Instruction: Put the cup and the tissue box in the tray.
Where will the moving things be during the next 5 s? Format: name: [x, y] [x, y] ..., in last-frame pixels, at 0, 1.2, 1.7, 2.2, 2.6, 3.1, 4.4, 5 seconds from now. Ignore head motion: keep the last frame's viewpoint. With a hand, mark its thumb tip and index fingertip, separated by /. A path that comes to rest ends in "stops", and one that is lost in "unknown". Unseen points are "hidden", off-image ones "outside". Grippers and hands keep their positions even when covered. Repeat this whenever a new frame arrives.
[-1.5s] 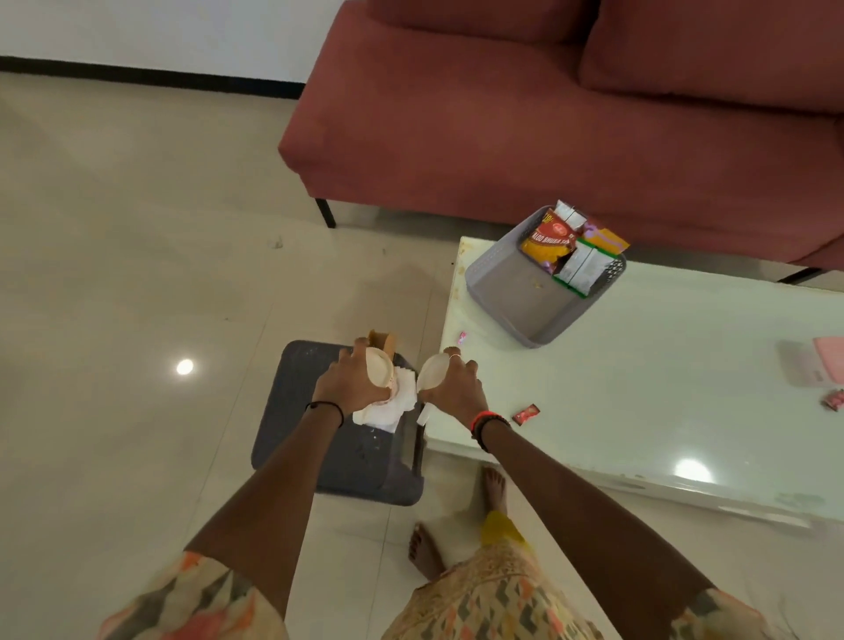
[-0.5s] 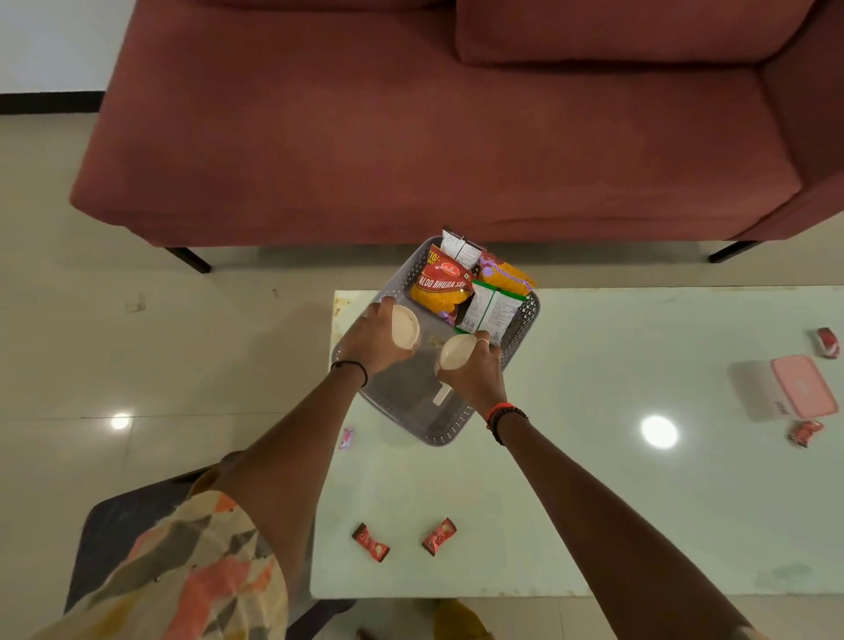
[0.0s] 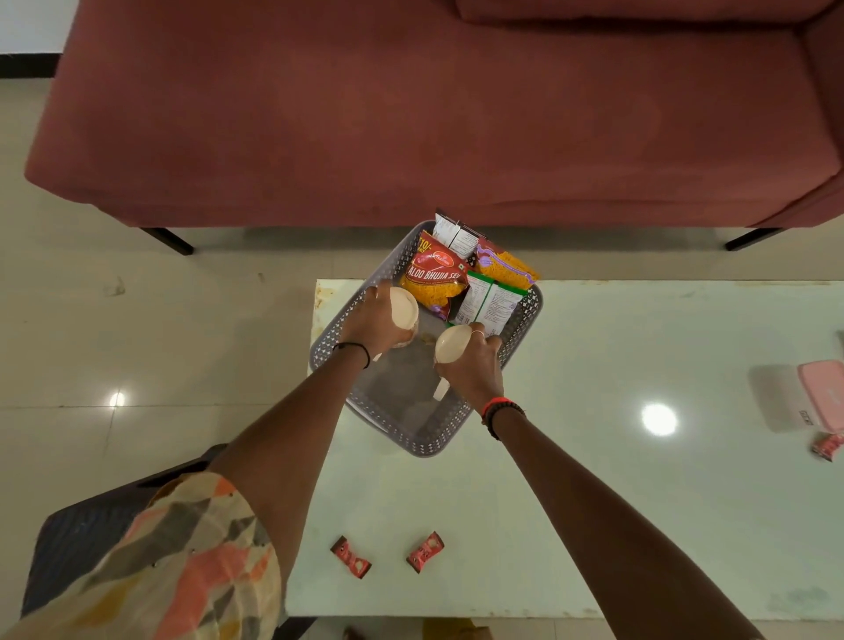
wooden tissue holder: [108, 583] [108, 583] [139, 570] [121, 561] [201, 463] [384, 384] [382, 393] [382, 393]
left hand: [414, 333]/[387, 283] [179, 461]/[141, 438] [192, 567]/[139, 552] [135, 573]/[109, 546] [174, 470]/[172, 427] [355, 377]/[370, 344] [172, 521]/[173, 489] [199, 591]/[189, 593]
right hand: [432, 369]/[470, 330] [295, 432]/[286, 386] [196, 520]/[129, 511] [173, 519]/[142, 504] [241, 464]/[247, 430] [397, 409]/[418, 387] [296, 496]/[303, 498] [195, 595]/[248, 563]

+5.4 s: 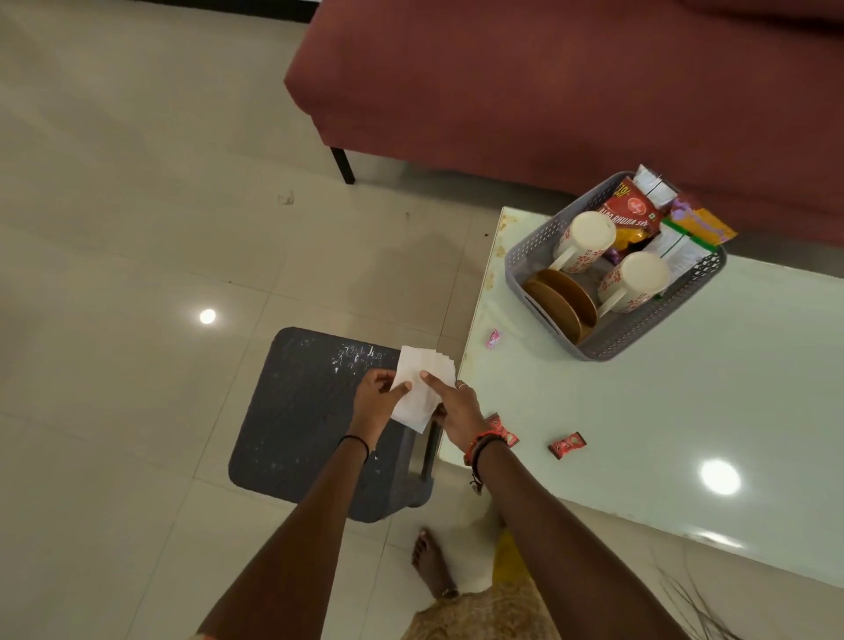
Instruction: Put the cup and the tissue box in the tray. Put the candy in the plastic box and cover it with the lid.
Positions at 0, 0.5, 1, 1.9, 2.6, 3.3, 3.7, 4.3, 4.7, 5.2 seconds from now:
cream floral mug: [587, 240] [587, 240] [587, 240] [587, 240] [587, 240] [599, 253] [619, 299] [779, 414] outside outside
cream floral mug: [637, 280] [637, 280] [637, 280] [637, 280] [637, 280] [633, 310] [639, 372] [764, 504] outside outside
wooden tissue holder: [561, 305] [561, 305] [561, 305] [561, 305] [561, 305] [553, 319] [549, 361] [659, 460] [771, 472] [777, 416]
stack of white tissues: [422, 385] [549, 296] [572, 290] [570, 294] [575, 303] [564, 320] [560, 365] [673, 469] [786, 482] [790, 427]
gray perforated tray: [615, 267] [615, 267] [615, 267] [615, 267] [613, 267] [621, 288] [634, 347] [781, 480] outside outside
left hand: [406, 386]/[394, 378] [510, 322]/[507, 316] [530, 290]/[532, 305] [531, 296]/[537, 303] [521, 281]/[541, 295] [521, 285]/[539, 302] [527, 313]/[545, 335] [646, 399]/[667, 428] [779, 411]/[803, 437] [772, 377]/[792, 388]
right hand: [422, 378]/[429, 379] [554, 290]/[566, 293] [590, 280]/[585, 271] [579, 272]/[583, 271] [699, 163]/[696, 200] [721, 196]/[719, 235] [755, 291]/[766, 320] outside outside outside

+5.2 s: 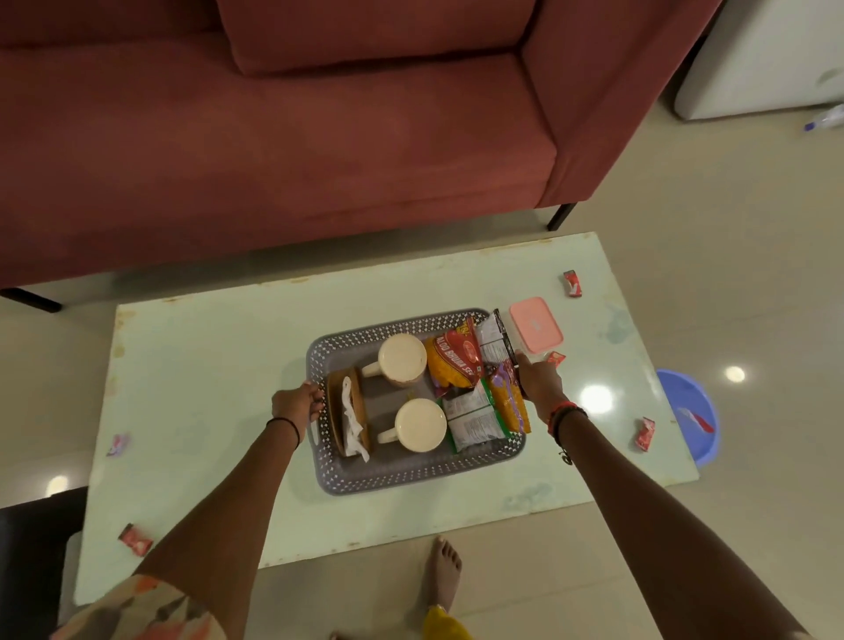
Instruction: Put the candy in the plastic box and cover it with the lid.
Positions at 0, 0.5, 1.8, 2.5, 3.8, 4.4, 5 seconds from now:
cream floral mug: [402, 359] [392, 336] stops
cream floral mug: [421, 425] [409, 395] stops
wooden tissue holder: [348, 413] [342, 386] stops
stack of white tissues: [352, 420] [346, 393] [343, 384] stops
gray perforated tray: [415, 401] [405, 372] stops
left hand: [316, 386]/[320, 393] [310, 360]/[315, 365] [377, 431]/[369, 420] [527, 352]/[521, 342] [554, 336]/[520, 293] [552, 338]/[517, 297] [523, 314]/[519, 308]
right hand: [518, 352]/[515, 367] [497, 324]/[495, 345] [526, 408]/[526, 419] [604, 387]/[596, 380] [549, 338]/[564, 339] [552, 337]/[565, 336] [562, 344]/[575, 339]

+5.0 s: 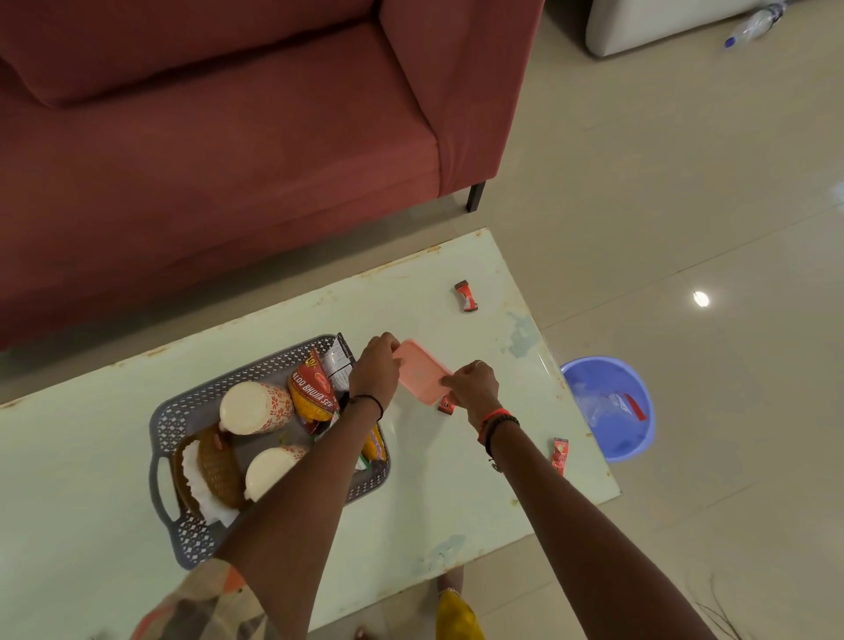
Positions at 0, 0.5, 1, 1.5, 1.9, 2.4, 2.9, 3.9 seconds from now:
pink plastic lid: [422, 371] [442, 401] [480, 363] [483, 355] stops
left hand: [399, 358]/[396, 349] [413, 380]/[416, 381] [421, 367]/[435, 344] [409, 364]/[411, 346] [380, 374]/[378, 356] [191, 496]/[188, 477] outside outside
right hand: [448, 383]/[460, 377] [470, 424]/[468, 421] [511, 378]/[511, 376] [507, 373]/[509, 377] [475, 373]/[470, 368] [299, 435]/[298, 431] [100, 613]/[98, 618] outside

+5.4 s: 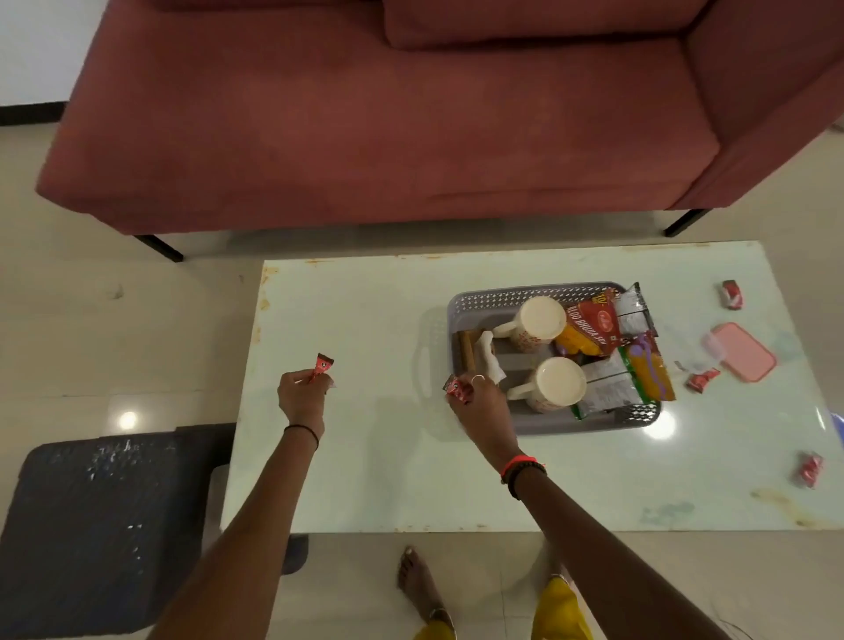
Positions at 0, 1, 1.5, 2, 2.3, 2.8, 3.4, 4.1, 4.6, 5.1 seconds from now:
red wrapped candy: [322, 366] [675, 305] [688, 331] [671, 344] stops
red wrapped candy: [458, 388] [626, 364] [697, 353] [697, 353] [697, 353] [697, 353] [697, 353] [697, 353] hidden hidden
red wrapped candy: [702, 379] [702, 379] [702, 379] [705, 377] [721, 372] outside outside [761, 343] [710, 340] [707, 337]
red wrapped candy: [810, 468] [810, 468] [810, 468] [810, 468] [810, 468] [815, 468] [785, 421] [693, 340] hidden hidden
left hand: [333, 385]/[324, 377] [700, 327]/[711, 321] [700, 337]/[696, 324] [696, 326]/[695, 316] [715, 341]/[716, 331] [840, 466]/[812, 455] [817, 417]/[806, 414] [709, 331]/[705, 325] [698, 295]/[687, 293] [695, 294]/[682, 292]
right hand: [451, 392]/[455, 387] [722, 343]/[724, 339] [770, 359]/[756, 358] [716, 373]/[721, 374] [729, 378]/[731, 374] outside outside [768, 335]/[765, 343] [722, 337]/[713, 340] [727, 341]/[711, 338]

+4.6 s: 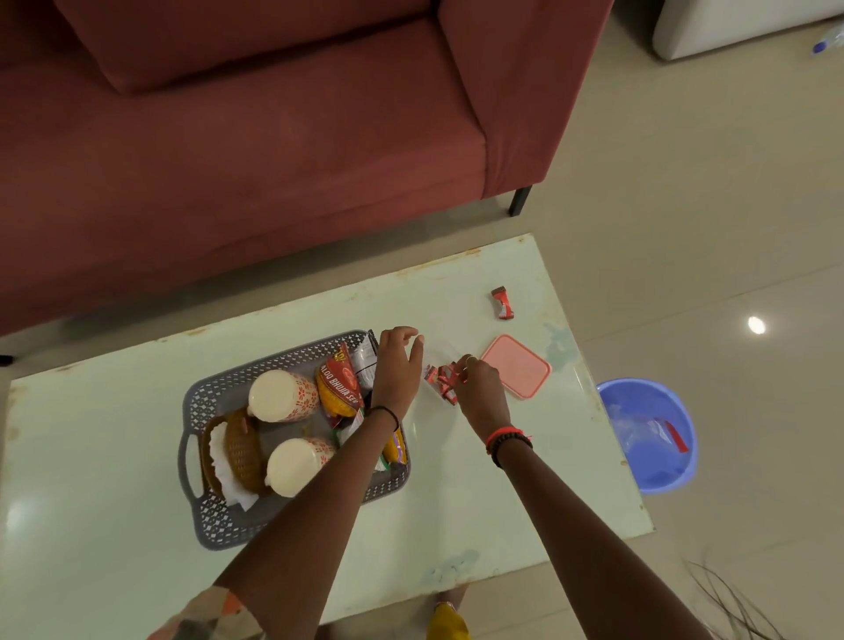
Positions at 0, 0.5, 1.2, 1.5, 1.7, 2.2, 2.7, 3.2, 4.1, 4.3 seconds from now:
pink plastic lid: [516, 367] [516, 367] [516, 367] [516, 367] [516, 367] [506, 362] [518, 371] [542, 379] [489, 376] [492, 381]
clear plastic box: [446, 379] [446, 379] [446, 379] [446, 379] [446, 379] [446, 379] [458, 380] [486, 383] [481, 389] [483, 390]
red wrapped candy: [502, 302] [502, 302] [502, 298] [493, 304] [465, 335] [455, 375] [455, 375] hidden hidden hidden
left hand: [418, 337]/[416, 333] [421, 333]/[418, 329] [427, 325]/[423, 322] [426, 328]/[423, 326] [424, 332]/[422, 331] [422, 340]/[427, 334] [430, 355]/[431, 353] [450, 360]/[455, 359] [470, 382]/[463, 377] [469, 379]/[468, 379]
right hand: [459, 373]/[458, 375] [469, 374]/[460, 371] [511, 322]/[501, 306] [496, 326]/[490, 311] [466, 357]/[459, 345] [513, 373]/[528, 345] [526, 381]/[543, 364] [553, 385]/[553, 384] [490, 397]/[486, 385] [495, 397]/[493, 365]

